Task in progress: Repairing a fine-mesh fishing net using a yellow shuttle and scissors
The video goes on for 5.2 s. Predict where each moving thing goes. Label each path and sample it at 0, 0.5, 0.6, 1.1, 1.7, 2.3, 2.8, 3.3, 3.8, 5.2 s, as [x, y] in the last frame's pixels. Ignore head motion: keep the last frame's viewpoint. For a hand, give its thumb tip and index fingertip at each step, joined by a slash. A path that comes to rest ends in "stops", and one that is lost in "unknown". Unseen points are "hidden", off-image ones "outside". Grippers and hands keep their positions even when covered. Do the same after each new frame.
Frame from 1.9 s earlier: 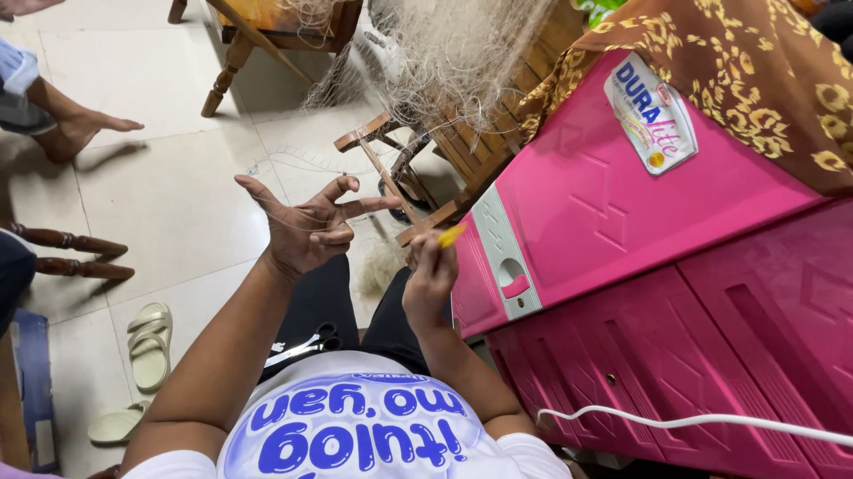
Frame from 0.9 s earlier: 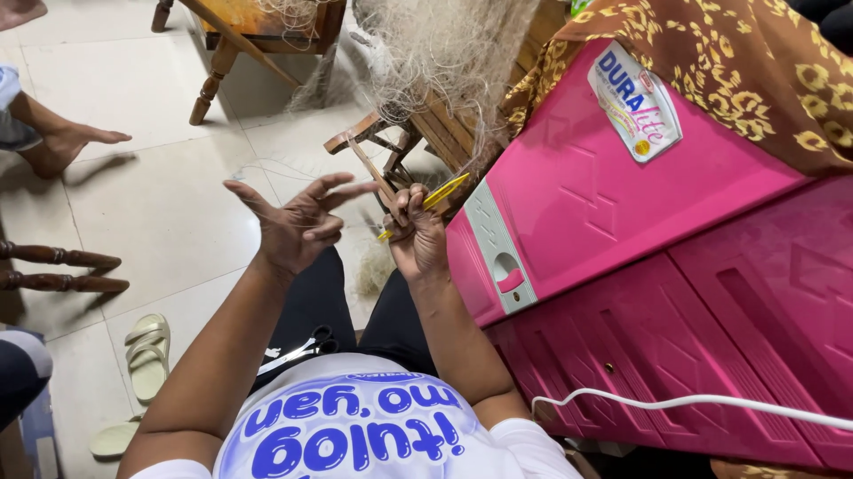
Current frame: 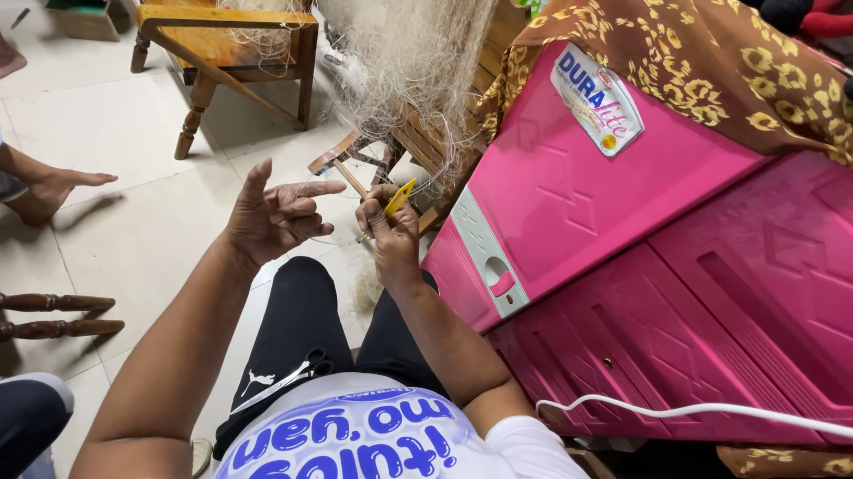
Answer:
yellow netting shuttle: [396, 202] [408, 211] [404, 214] [398, 213] [395, 204] [391, 199] [394, 199] [414, 185] [366, 107] [433, 105]
fine-mesh fishing net: [413, 69] [414, 73] [412, 72] [408, 72] [406, 74] [404, 74] [400, 75] [397, 66] [391, 49] [368, 47]
left hand: [258, 162]/[340, 185] [311, 187]/[353, 189] [316, 180]/[341, 169] [297, 151]/[304, 150] [312, 166]/[296, 162] [309, 163]/[285, 160] [310, 163]/[280, 159] [311, 162]/[284, 161] [286, 154]/[280, 156] [295, 168]/[273, 157]
right hand: [368, 196]/[368, 195] [379, 206]/[379, 205] [375, 209]/[374, 209] [369, 208]/[369, 207] [369, 200]/[369, 200] [366, 197]/[367, 198] [366, 197]/[367, 198] [411, 185]/[388, 168] [369, 110]/[328, 98] [423, 106]/[402, 98]

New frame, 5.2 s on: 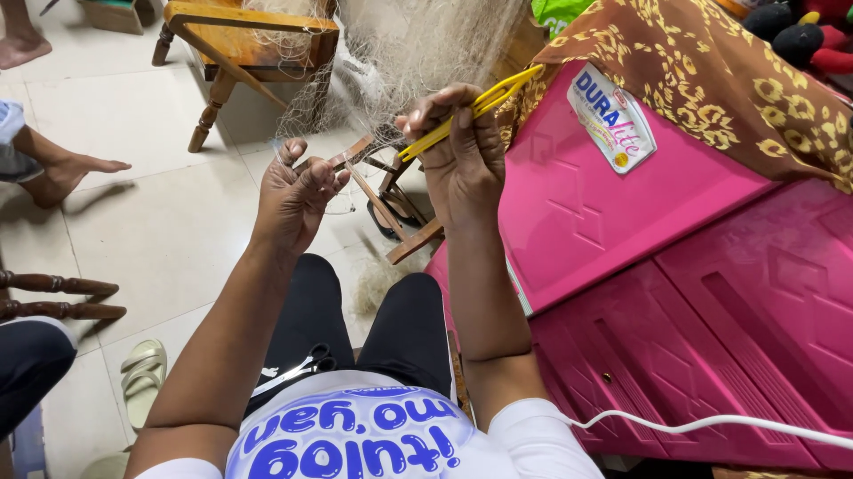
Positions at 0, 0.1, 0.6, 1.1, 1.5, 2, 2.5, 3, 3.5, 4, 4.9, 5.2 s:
yellow netting shuttle: [469, 113] [474, 115] [502, 111] [375, 165] [364, 163] [365, 154] [380, 154] [376, 157] [372, 157] [377, 151] [331, 23] [297, 26]
fine-mesh fishing net: [407, 56] [407, 58] [405, 66] [411, 64] [414, 61] [420, 57] [416, 58] [415, 62] [415, 63] [418, 55] [424, 37] [428, 46]
left hand: [323, 167]/[300, 155] [325, 168]/[299, 156] [323, 164]/[301, 157] [331, 167]/[305, 155] [328, 168]/[302, 156] [323, 165]/[300, 155] [326, 153]/[300, 149] [328, 153]/[300, 149] [342, 150]/[302, 147] [334, 144]/[294, 145] [321, 142]/[282, 146] [321, 145]/[285, 148]
right hand: [459, 113]/[441, 105] [466, 118]/[445, 108] [490, 114]/[474, 102] [359, 161]/[347, 143] [348, 159]/[342, 157] [355, 145]/[353, 152] [357, 148]/[357, 152] [355, 148]/[357, 150] [353, 151]/[354, 151] [355, 151]/[352, 129] [310, 79]/[326, 92] [300, 93]/[306, 96]

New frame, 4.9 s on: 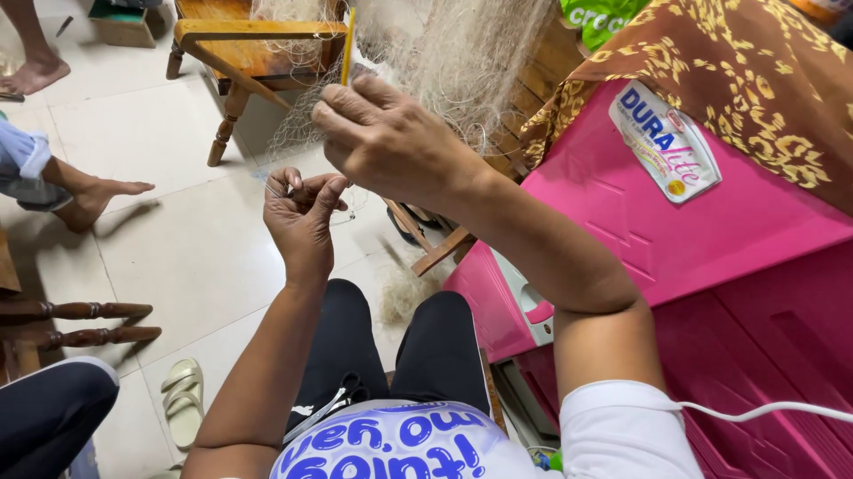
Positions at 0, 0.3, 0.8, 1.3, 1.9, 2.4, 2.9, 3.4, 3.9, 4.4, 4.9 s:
yellow netting shuttle: [346, 67] [309, 67] [309, 70] [321, 71] [315, 70] [318, 68] [336, 78] [334, 107] [333, 136] [342, 258] [415, 244]
fine-mesh fishing net: [446, 60] [451, 68] [455, 75] [449, 75] [449, 74] [450, 75] [451, 81] [448, 88] [445, 93] [436, 94] [434, 93]
left hand: [340, 181]/[299, 188] [340, 184]/[302, 189] [346, 185]/[307, 189] [350, 188]/[312, 194] [356, 194]/[312, 194] [358, 193]/[313, 193] [354, 198]/[308, 199] [352, 196]/[313, 192] [339, 195]/[307, 201] stops
right hand: [326, 130]/[344, 141] [315, 139]/[322, 140] [328, 148]/[335, 149] [350, 154]/[352, 158] [348, 154]/[351, 155] [349, 150]/[353, 152] [337, 159]/[338, 164] [340, 199]/[333, 192] [352, 202]/[358, 215] [322, 344]/[343, 345] [412, 248]/[409, 231]

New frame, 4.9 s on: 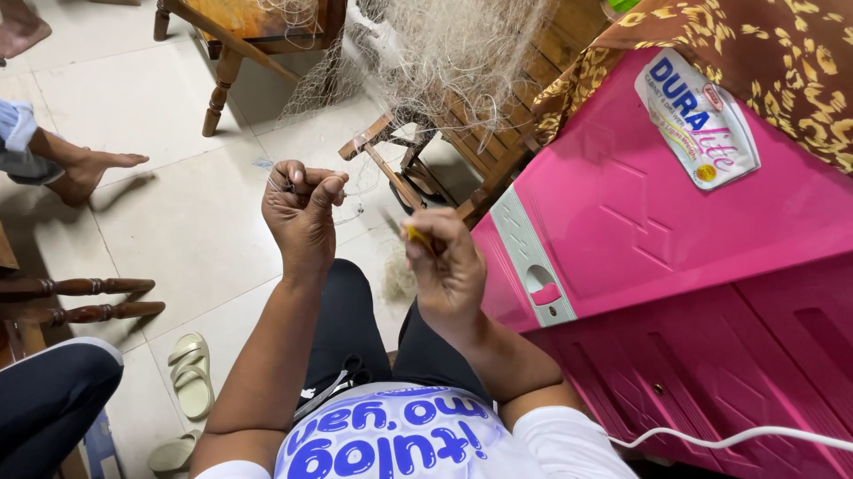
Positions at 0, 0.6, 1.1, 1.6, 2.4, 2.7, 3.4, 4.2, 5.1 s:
yellow netting shuttle: [417, 238] [388, 251] [369, 242] [410, 181] [403, 180] [364, 183] [441, 267] [375, 290] [399, 195]
left hand: [337, 178]/[300, 179] [344, 179]/[303, 183] [358, 185]/[315, 197] [349, 184]/[317, 186] [351, 188]/[322, 187] [352, 194]/[327, 194] [357, 185]/[320, 189] [346, 183]/[309, 185] [336, 185]/[307, 191]
right hand: [414, 243]/[411, 223] [368, 245]/[361, 239] [340, 230]/[328, 222] [392, 170]/[383, 152] [380, 167]/[382, 153] [349, 185]/[353, 165] [456, 272]/[444, 275] [378, 259]/[368, 251] [372, 195]/[376, 184]

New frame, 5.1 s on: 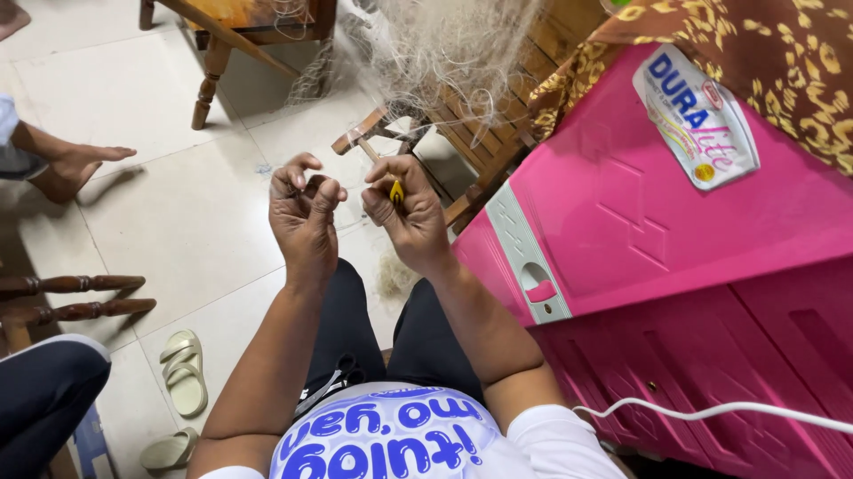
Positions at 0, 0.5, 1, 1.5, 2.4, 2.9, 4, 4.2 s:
yellow netting shuttle: [396, 193] [406, 176] [451, 177] [474, 178] [408, 183] [449, 171] [395, 208] [404, 204]
left hand: [331, 182]/[301, 188] [346, 188]/[306, 188] [334, 186]/[295, 185] [334, 183]/[294, 184] [347, 217]/[311, 187] [347, 191]/[300, 187] stops
right hand: [368, 193]/[372, 182] [375, 174]/[381, 166] [419, 166]/[428, 162] [440, 161]/[451, 157] [377, 180]/[378, 169] [412, 158]/[417, 150] [351, 199]/[345, 188] [359, 192]/[351, 189]

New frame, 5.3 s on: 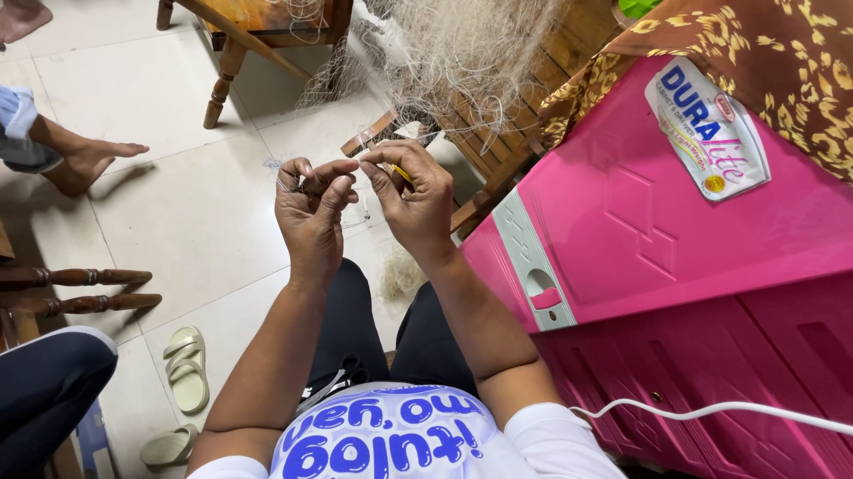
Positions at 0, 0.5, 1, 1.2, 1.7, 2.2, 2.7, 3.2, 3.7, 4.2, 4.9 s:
yellow netting shuttle: [401, 173] [404, 173] [401, 182] [402, 181] [403, 146] [384, 169] [383, 168] [361, 162] [342, 184] [315, 320] [362, 213]
right hand: [363, 158]/[364, 159] [360, 161]/[361, 159] [363, 168]/[361, 168] [362, 169]/[363, 168] [408, 158]/[383, 127] [378, 169]/[376, 161] [375, 173]/[375, 163] [359, 163]/[361, 143] [312, 216]/[377, 168] [307, 335]/[297, 334] [353, 197]/[358, 179]

